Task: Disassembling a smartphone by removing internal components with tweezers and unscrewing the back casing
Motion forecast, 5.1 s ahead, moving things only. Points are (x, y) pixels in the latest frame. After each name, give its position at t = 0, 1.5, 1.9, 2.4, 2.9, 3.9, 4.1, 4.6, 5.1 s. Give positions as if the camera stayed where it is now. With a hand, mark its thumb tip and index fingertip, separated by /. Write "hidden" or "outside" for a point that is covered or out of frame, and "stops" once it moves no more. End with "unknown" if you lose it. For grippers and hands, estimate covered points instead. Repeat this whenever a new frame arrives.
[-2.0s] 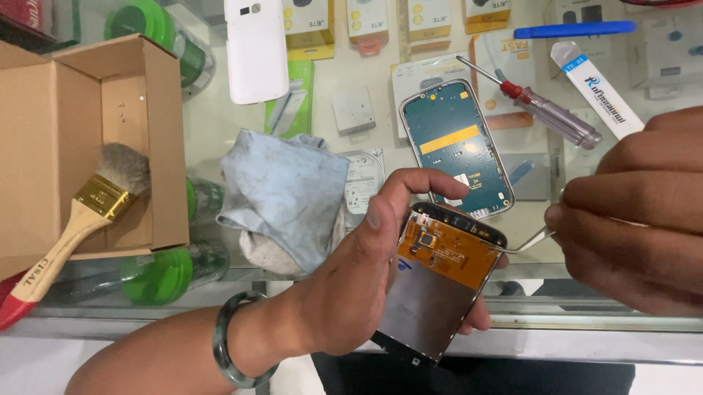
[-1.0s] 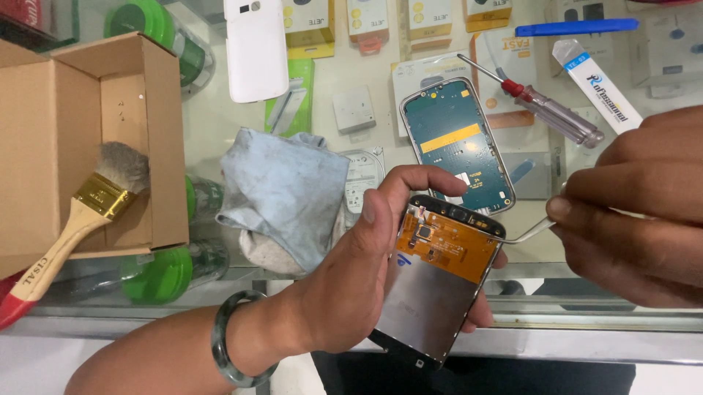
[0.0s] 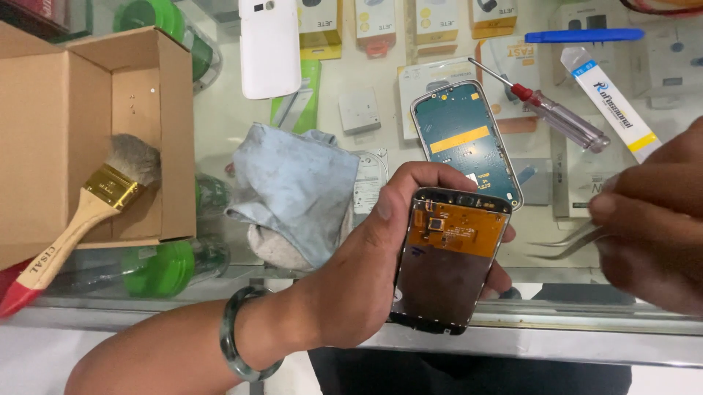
curved metal tweezers: (577, 240) (553, 210) (556, 218) (554, 230) (561, 212) (532, 238) (520, 238) (518, 249) (527, 245)
left hand: (390, 192)/(468, 195) (402, 206)/(476, 199) (407, 200)/(476, 202) (407, 204)/(480, 207) (404, 196)/(469, 194) (416, 202)/(497, 183) (417, 206)/(500, 189) (425, 267)/(514, 172) (458, 264)/(493, 145)
right hand: (594, 236)/(604, 226) (576, 198)/(576, 173) (581, 214)/(581, 193) (571, 233)/(572, 201) (575, 219)/(573, 191) (547, 246)/(538, 215) (543, 245)/(523, 215) (540, 249)/(521, 222) (550, 240)/(536, 213)

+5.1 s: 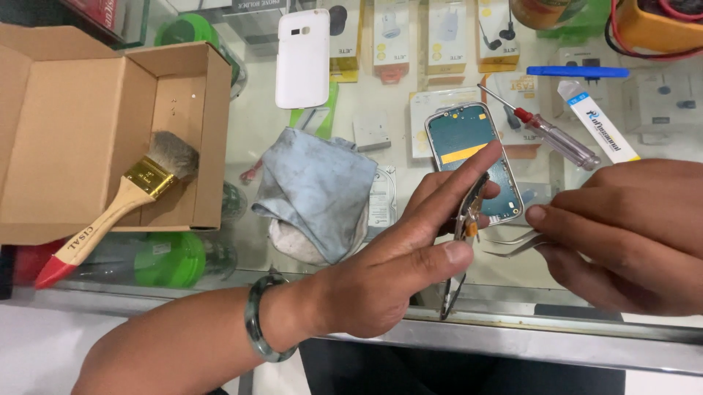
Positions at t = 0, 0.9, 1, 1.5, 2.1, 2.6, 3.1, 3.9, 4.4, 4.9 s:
phone display panel with orange flex circuit: (462, 244) (479, 277) (478, 280) (482, 284) (485, 281) (483, 282) (482, 275) (485, 263) stops
curved metal tweezers: (523, 241) (524, 228) (521, 231) (517, 233) (524, 228) (523, 227) (526, 235) (529, 250) (533, 246) (527, 244)
left hand: (465, 242)/(495, 152) (470, 234)/(512, 193) (470, 230)/(513, 199) (480, 266)/(521, 215) (480, 246)/(513, 199) (479, 243)/(518, 209) (476, 239)/(513, 202) (478, 234)/(522, 191) stops
right hand: (543, 239)/(531, 213) (556, 231)/(519, 209) (556, 237)/(513, 212) (542, 243)/(512, 217) (544, 237)/(517, 209) (543, 243)/(512, 207) (550, 253)/(515, 212) (557, 256)/(532, 227) (566, 247)/(539, 217) (560, 253)/(531, 219)

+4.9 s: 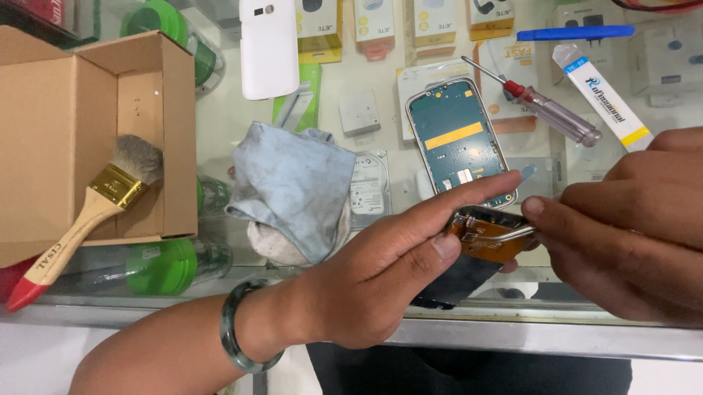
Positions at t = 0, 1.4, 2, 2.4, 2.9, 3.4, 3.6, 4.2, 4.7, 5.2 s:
phone display panel with orange flex circuit: (470, 258) (460, 256) (453, 240) (472, 239) (474, 251) (441, 224) (450, 238) (455, 248) (461, 242) (476, 254)
curved metal tweezers: (518, 233) (511, 238) (550, 211) (550, 207) (555, 192) (552, 195) (548, 202) (573, 197) (582, 190) (577, 206)
left hand: (452, 236)/(510, 178) (447, 237)/(501, 166) (461, 244)/(492, 148) (480, 269)/(501, 154) (486, 282)/(506, 161) (413, 184)/(495, 133) (421, 199)/(504, 165) (430, 208)/(512, 182) (450, 250)/(506, 178) (475, 278)/(506, 187)
right hand: (555, 240)/(521, 206) (545, 241)/(515, 207) (576, 218)/(546, 168) (570, 210)/(546, 170) (568, 199)/(565, 156) (569, 203)/(567, 158) (563, 213)/(560, 167) (583, 206)/(584, 157) (576, 202)/(588, 161) (570, 216)/(582, 174)

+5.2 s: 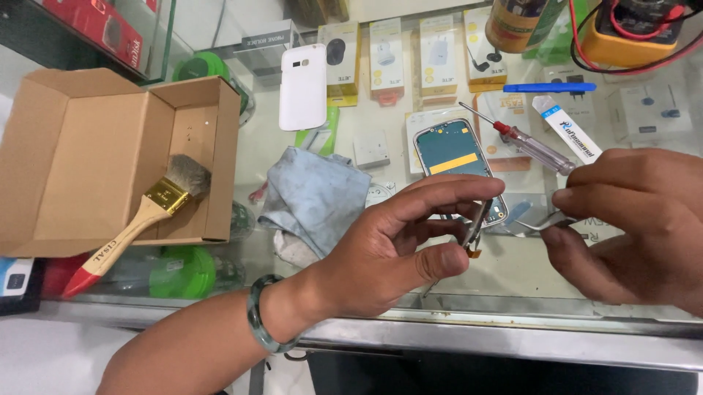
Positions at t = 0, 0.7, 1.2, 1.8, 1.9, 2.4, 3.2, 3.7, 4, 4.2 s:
phone display panel with orange flex circuit: (467, 241) (470, 242) (453, 235) (444, 234) (445, 234) (445, 237) (418, 204) (397, 170) (348, 137) (312, 135)
curved metal tweezers: (555, 219) (531, 234) (531, 225) (535, 214) (535, 213) (546, 196) (494, 248) (512, 212) (546, 136) (546, 140)
left hand: (466, 258)/(489, 192) (471, 262)/(490, 195) (442, 227)/(491, 185) (420, 200)/(486, 188) (421, 201)/(486, 189) (414, 192)/(487, 187) (370, 166)/(411, 129) (400, 163)/(385, 100) (361, 102)/(346, 74) (317, 93)/(307, 70)
right hand: (550, 229)/(556, 193) (527, 246)/(542, 206) (531, 237)/(546, 196) (536, 223)/(553, 184) (536, 222)/(552, 184) (545, 209)/(551, 168) (505, 258)/(498, 231) (520, 223)/(520, 203) (549, 154)/(559, 128) (543, 153)/(579, 166)

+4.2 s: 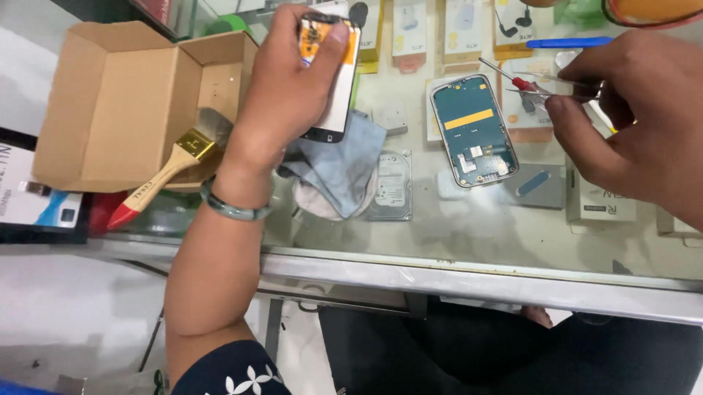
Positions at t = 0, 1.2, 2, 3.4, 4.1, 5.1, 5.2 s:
phone display panel with orange flex circuit: (330, 79) (389, 35) stops
phone body with teal circuit board: (473, 131) (473, 131) (476, 130) (517, 94) (494, 95) (498, 106) (499, 109)
curved metal tweezers: (562, 88) (563, 78) (595, 47) (597, 56) (594, 108) (587, 140) (586, 141)
left hand: (336, 33)/(327, 12) (367, 16)/outside (490, 187)/(467, 50) (495, 66)/(552, 59) (449, 47)/(539, 38) (442, 56)/(552, 60) (441, 61)/(548, 66)
right hand: (558, 101)/(594, 114) (571, 88)/(590, 62) (601, 70)/(599, 61) (574, 80)/(575, 61) (597, 113)/(596, 91) (587, 155)/(590, 118) (585, 160)/(590, 121)

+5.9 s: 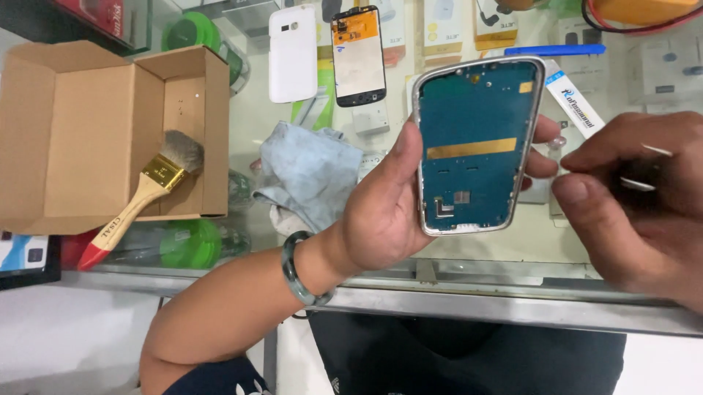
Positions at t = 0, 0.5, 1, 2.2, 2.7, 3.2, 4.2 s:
phone body with teal circuit board: (476, 148) (456, 150) (476, 184) (466, 262) (465, 262) (467, 268) (469, 233)
curved metal tweezers: (646, 171) (559, 189) (621, 172) (590, 236) (578, 229) (574, 231) (580, 214)
left hand: (412, 122)/(525, 106) (396, 143)/(506, 118) (429, 232)/(489, 102) (499, 267)/(446, 298) (501, 269)/(457, 297) (501, 266)/(460, 309) (496, 252)/(455, 255)
right hand: (565, 184)/(572, 153) (518, 206)/(510, 198) (573, 189)/(555, 191) (594, 246)/(619, 209) (584, 240)/(601, 209) (581, 245)/(595, 208) (595, 230)/(613, 185)

